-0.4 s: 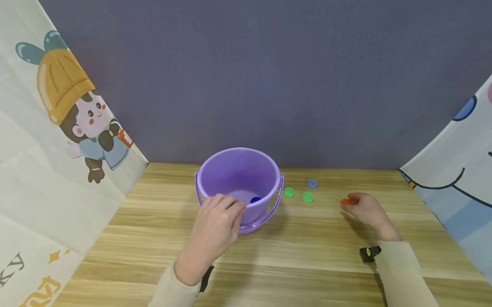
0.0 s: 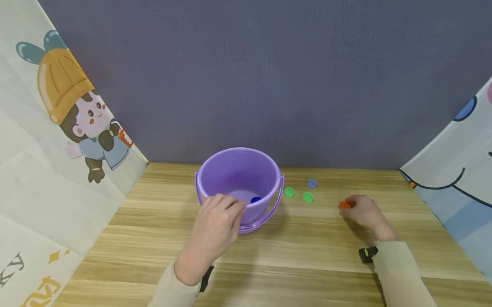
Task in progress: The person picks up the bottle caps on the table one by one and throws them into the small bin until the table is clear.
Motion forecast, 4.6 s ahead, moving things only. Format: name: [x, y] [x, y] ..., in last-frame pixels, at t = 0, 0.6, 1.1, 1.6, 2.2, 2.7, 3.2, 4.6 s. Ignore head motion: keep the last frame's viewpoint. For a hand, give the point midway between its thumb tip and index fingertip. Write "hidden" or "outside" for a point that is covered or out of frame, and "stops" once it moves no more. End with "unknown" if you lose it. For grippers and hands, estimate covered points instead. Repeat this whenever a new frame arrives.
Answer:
orange bottle cap: [345, 206] [344, 206] [341, 203] [339, 201] [336, 198] [334, 192] [331, 183] [326, 174]
left hand: [246, 209] [247, 209] [247, 209] [247, 209] [246, 209] [251, 205] [254, 200] [251, 199]
right hand: [348, 208] [348, 209] [345, 205] [342, 203] [339, 198] [336, 193] [333, 184] [331, 175]

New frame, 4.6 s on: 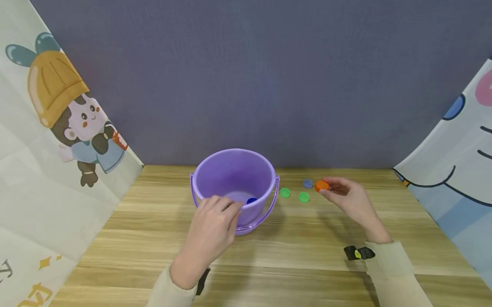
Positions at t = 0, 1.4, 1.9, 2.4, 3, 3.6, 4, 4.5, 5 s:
orange bottle cap: [321, 186] [325, 163] [321, 167] [313, 168] [300, 180] [294, 172] [289, 171] [283, 170] [276, 171]
left hand: [243, 209] [253, 193] [249, 199] [248, 203] [237, 216] [241, 210] stops
right hand: [327, 186] [328, 165] [325, 168] [315, 170] [303, 182] [296, 174] [292, 173] [286, 172] [278, 172]

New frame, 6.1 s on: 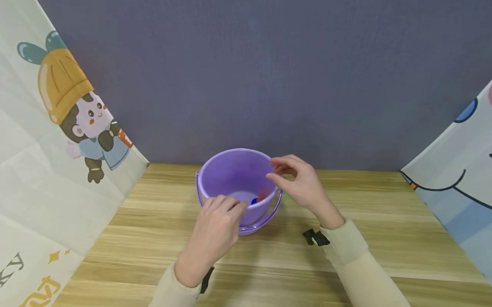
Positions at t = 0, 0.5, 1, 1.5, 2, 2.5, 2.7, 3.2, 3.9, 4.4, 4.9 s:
right hand: [272, 171] [277, 169] [286, 170] [294, 172] [300, 173] [303, 179] [303, 180] [306, 182] [309, 184] [311, 178] [311, 180]

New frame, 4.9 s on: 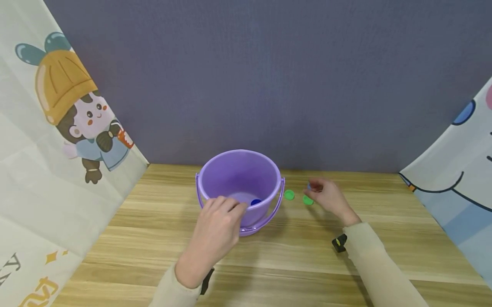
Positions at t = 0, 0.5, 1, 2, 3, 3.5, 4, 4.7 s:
green bottle cap: [308, 200] [308, 200] [308, 200] [303, 216] [304, 209] [303, 209] [300, 209] [296, 206]
left hand: [245, 211] [230, 225] [230, 225] [232, 226] [239, 220] stops
right hand: [310, 187] [308, 202] [309, 206] [307, 218] [309, 208] [308, 207] [305, 207] [302, 205]

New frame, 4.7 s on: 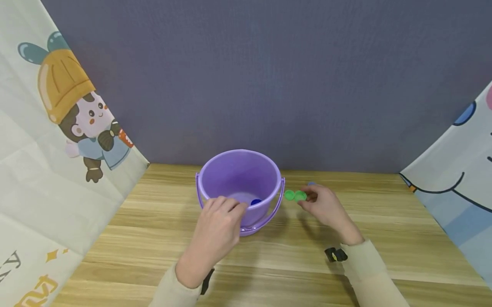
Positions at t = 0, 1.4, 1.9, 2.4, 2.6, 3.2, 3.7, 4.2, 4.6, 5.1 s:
green bottle cap: [301, 195] [297, 188] [294, 187] [292, 191] [291, 191] [288, 189] [284, 187] [281, 182] [280, 180] [274, 179]
right hand: [303, 197] [301, 190] [297, 190] [295, 193] [295, 193] [291, 192] [287, 190] [283, 184] [281, 182] [275, 180]

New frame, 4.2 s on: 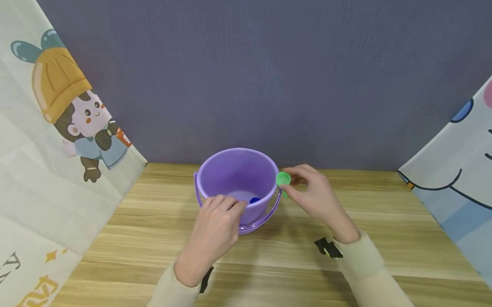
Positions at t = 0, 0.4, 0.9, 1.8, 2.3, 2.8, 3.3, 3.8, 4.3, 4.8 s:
green bottle cap: [283, 179] [281, 177] [275, 176] [262, 181] hidden hidden hidden hidden hidden hidden
left hand: [245, 209] [245, 208] [245, 209] [236, 217] [235, 217] [238, 215] [238, 214] [246, 205] [239, 214] [241, 214]
right hand: [285, 181] [282, 179] [276, 177] [264, 182] [265, 180] [275, 177] [281, 176] [289, 166] [289, 170] [290, 173]

